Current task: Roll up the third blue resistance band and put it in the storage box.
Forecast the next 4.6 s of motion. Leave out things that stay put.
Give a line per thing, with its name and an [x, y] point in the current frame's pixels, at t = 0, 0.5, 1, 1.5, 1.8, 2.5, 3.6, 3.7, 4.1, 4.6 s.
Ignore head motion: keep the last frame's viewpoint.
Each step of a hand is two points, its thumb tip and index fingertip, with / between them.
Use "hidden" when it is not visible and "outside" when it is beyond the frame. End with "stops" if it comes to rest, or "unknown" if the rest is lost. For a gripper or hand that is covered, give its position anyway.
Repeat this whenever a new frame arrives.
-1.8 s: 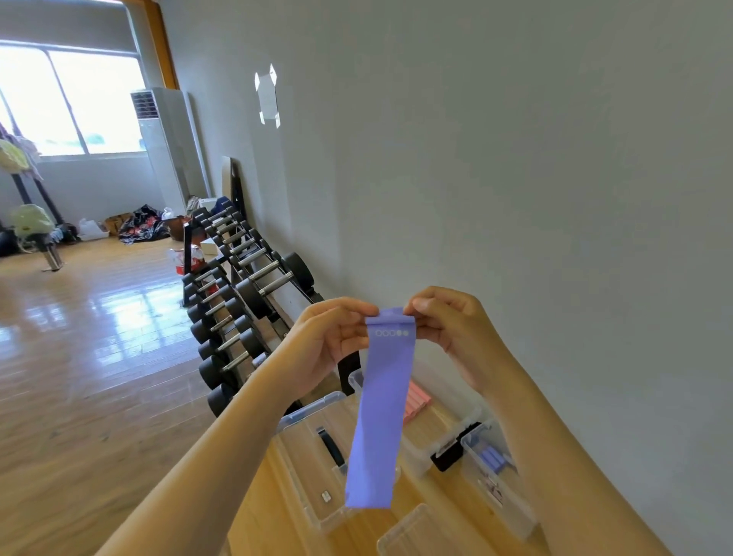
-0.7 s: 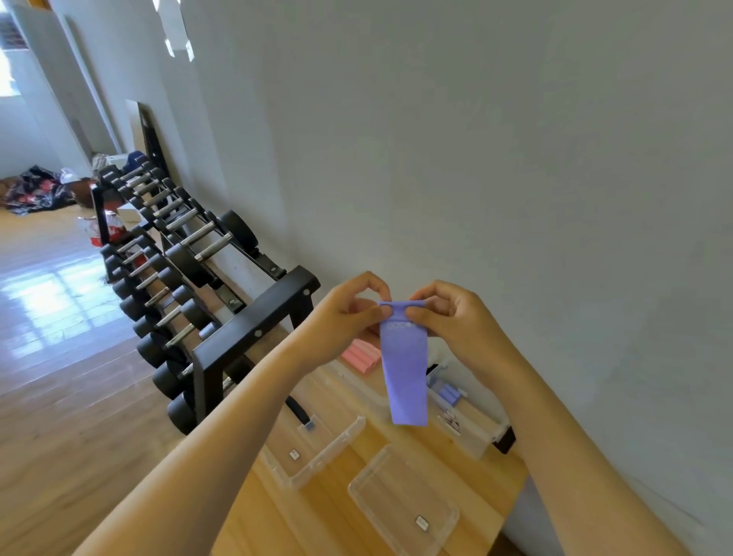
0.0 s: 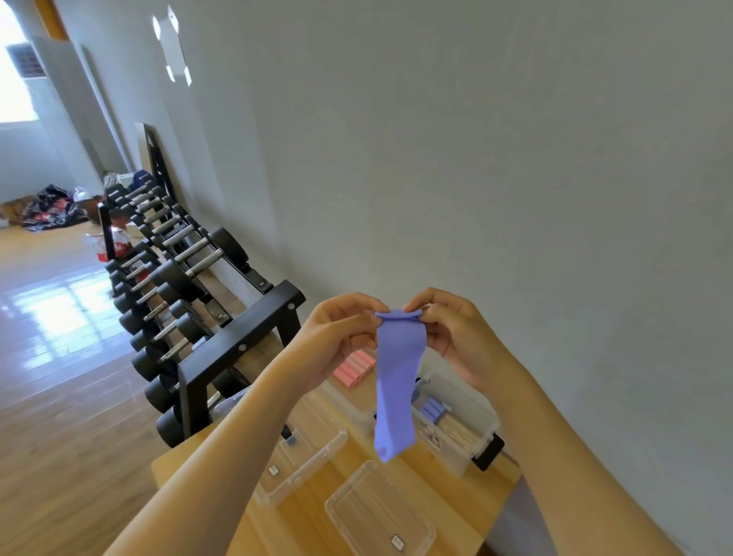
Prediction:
blue resistance band: [397, 381] [422, 398] [417, 387] [433, 384] [417, 387] [399, 385] [414, 368] [414, 377] [413, 368] [409, 359]
left hand: [380, 322]/[388, 317] [400, 324]/[408, 324] [398, 325]/[403, 326] [402, 316]/[400, 312] [416, 333]/[416, 324] [404, 332]/[405, 327] [400, 332]/[408, 327] [402, 337]/[408, 323] [399, 339]/[404, 329] [398, 342]/[403, 330]
right hand: [418, 314]/[408, 317] [420, 321]/[417, 305] [427, 331]/[425, 327] [434, 332]/[438, 327] [429, 343]/[427, 334] [415, 341]/[418, 317] [430, 340]/[431, 317] [420, 339]/[425, 316] [426, 344]/[427, 324] [419, 350]/[414, 324]

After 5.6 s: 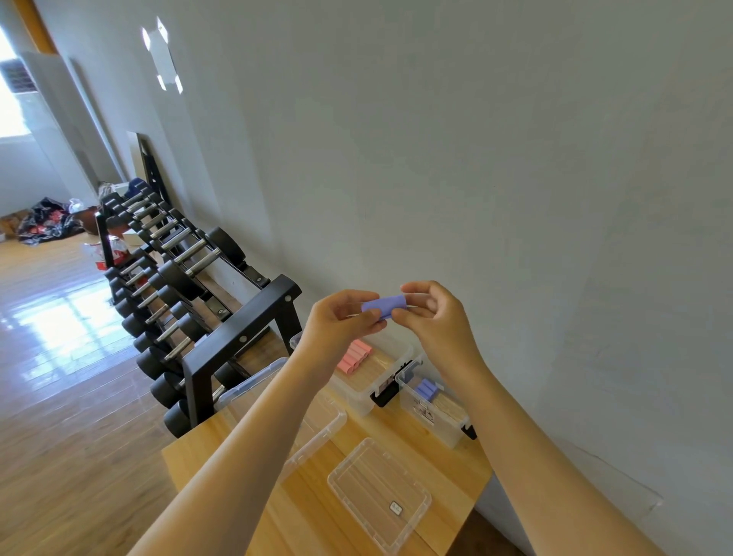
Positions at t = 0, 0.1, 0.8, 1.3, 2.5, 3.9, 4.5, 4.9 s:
blue resistance band: [384, 306] [383, 304] [391, 299] [381, 300] [345, 319] [424, 372] [416, 406] [414, 403]
left hand: [377, 311]/[379, 298] [376, 310]/[374, 293] [379, 301]/[369, 278] [372, 301]/[374, 294] [340, 320]/[340, 306] [403, 359]/[401, 356] [401, 376]/[392, 367] [402, 374]/[393, 369]
right hand: [396, 307]/[402, 289] [397, 306]/[403, 291] [403, 302]/[410, 290] [394, 303]/[398, 291] [362, 324]/[364, 322] [429, 375]/[431, 374] [420, 411]/[420, 410] [418, 408]/[418, 407]

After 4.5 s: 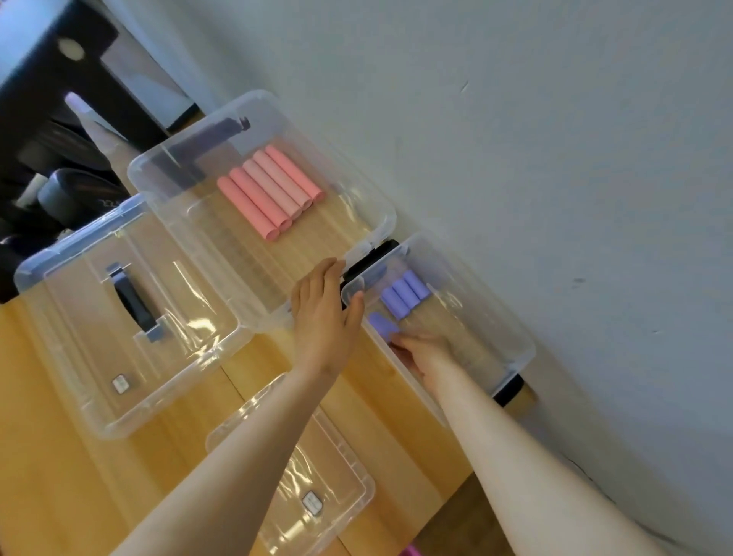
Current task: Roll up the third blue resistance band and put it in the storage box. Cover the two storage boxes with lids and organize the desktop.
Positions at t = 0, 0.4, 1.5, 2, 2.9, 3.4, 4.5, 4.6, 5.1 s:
blue resistance band: [383, 324] [381, 317] [384, 309] [385, 308] stops
large clear lid with black handle: [134, 307] [134, 307] [134, 307] [134, 307] [134, 307] [134, 307] [134, 307] [136, 304] [154, 313]
left hand: [356, 291]/[342, 263] [358, 290]/[343, 268] [357, 288]/[343, 268] [358, 291]/[345, 266] [295, 336]/[268, 273] [50, 482]/[20, 390] [113, 332]/[104, 295] [114, 324]/[109, 290] [112, 322]/[117, 286]
right hand: [388, 340]/[388, 337] [385, 331]/[386, 329] [388, 319]/[393, 321] [390, 324]/[398, 324] [349, 321]/[366, 287] [93, 462]/[139, 385] [121, 339]/[149, 310] [104, 327]/[128, 305] [129, 320]/[144, 309]

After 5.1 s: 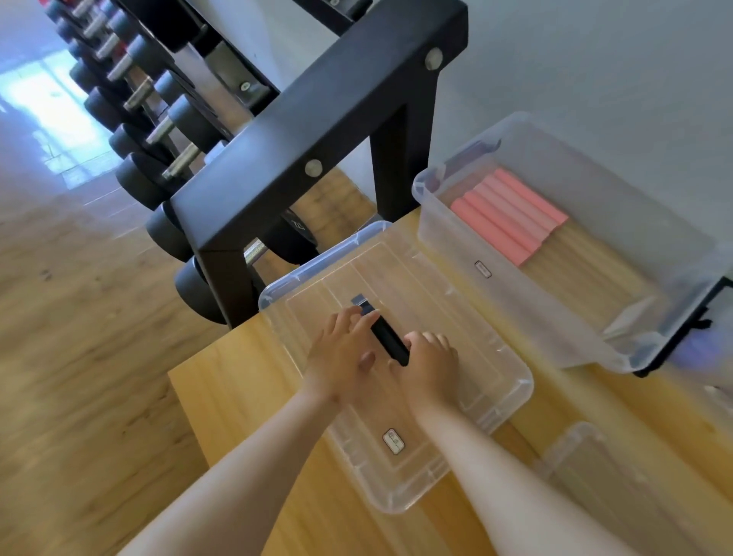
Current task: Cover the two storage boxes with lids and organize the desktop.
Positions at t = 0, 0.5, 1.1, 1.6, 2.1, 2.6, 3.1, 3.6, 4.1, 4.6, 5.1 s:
large clear lid with black handle: [388, 342] [401, 341] [531, 261] [557, 229] [553, 224] [542, 242] [526, 274] [528, 278] [526, 276] [525, 275] [531, 280]
large clear storage box: [573, 246] [573, 246] [573, 246] [573, 246] [573, 246] [573, 246] [532, 289] [525, 297] [524, 295] [521, 295] [524, 301]
left hand: [371, 349]/[376, 309] [390, 321]/[388, 292] [512, 234]/[510, 200] [532, 200]/[533, 169] [528, 200]/[526, 171] [514, 220]/[511, 185] [490, 248]/[490, 209] [441, 217]/[408, 193] [441, 223]/[397, 200] [448, 220]/[393, 206] [443, 223]/[406, 182]
right hand: [392, 348]/[401, 336] [412, 365]/[418, 347] [552, 262]/[566, 249] [577, 234]/[586, 223] [573, 232]/[579, 221] [562, 247]/[567, 234] [554, 296]/[568, 264] [622, 356]/[714, 366] [624, 355]/[674, 369] [645, 361]/[702, 362] [643, 375]/[701, 374]

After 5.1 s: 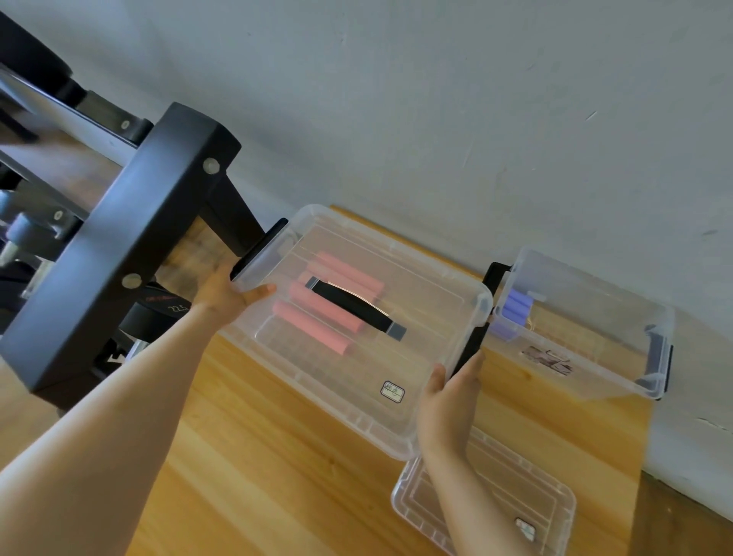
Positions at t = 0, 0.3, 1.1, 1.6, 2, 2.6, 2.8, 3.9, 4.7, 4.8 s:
small clear lid: [493, 493] [493, 493] [493, 493] [493, 493] [493, 493] [493, 493] [493, 493] [525, 517] [584, 341] [580, 328]
left hand: [274, 287]/[238, 258] [274, 284]/[242, 256] [258, 273]/[243, 268] [280, 241]/[276, 234] [288, 268]/[267, 241] [428, 396]/[408, 350] [445, 437]/[424, 403] [467, 534]/[432, 502] [512, 333]/[486, 308] [515, 314]/[491, 287]
right hand: [441, 365]/[481, 348] [441, 365]/[481, 347] [442, 365]/[480, 349] [440, 366]/[478, 349] [439, 361]/[478, 346] [453, 453]/[469, 418] [437, 473]/[462, 428] [556, 524]/[599, 467] [649, 355]/[665, 326] [643, 339]/[661, 313]

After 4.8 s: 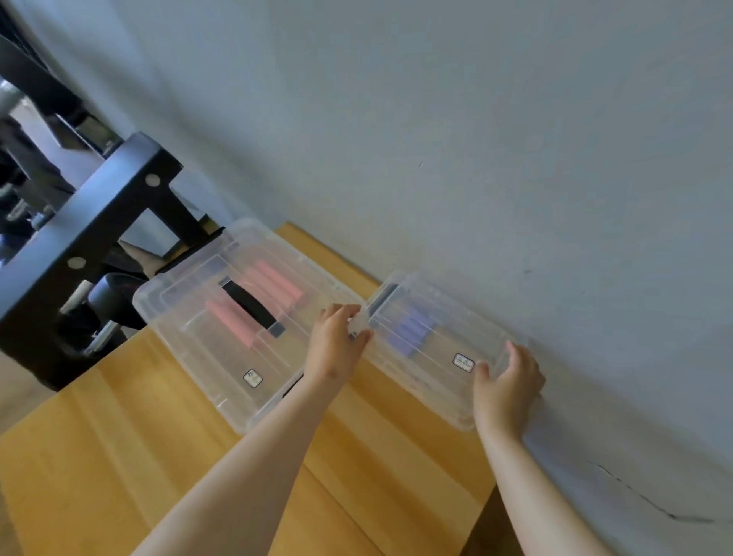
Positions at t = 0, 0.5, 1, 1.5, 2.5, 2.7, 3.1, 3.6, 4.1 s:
small clear lid: [438, 347] [447, 343] [455, 354] [450, 406] [435, 419] [435, 421] [435, 417] [432, 415] [431, 401]
small clear storage box: [438, 358] [438, 358] [452, 362] [447, 413] [431, 429] [432, 428] [431, 425] [430, 422] [428, 409]
left hand: [369, 325]/[358, 301] [373, 306]/[379, 298] [380, 319]/[388, 301] [374, 395]/[372, 375] [349, 422]/[355, 399] [349, 423]/[351, 390] [363, 391]/[361, 354] [360, 392]/[359, 354] [357, 406]/[342, 386]
right hand: [487, 364]/[510, 342] [507, 362]/[523, 339] [520, 371]/[533, 345] [523, 410]/[534, 380] [503, 415]/[517, 426] [506, 416]/[517, 414] [506, 416]/[520, 407] [504, 410]/[513, 394] [510, 412]/[519, 397]

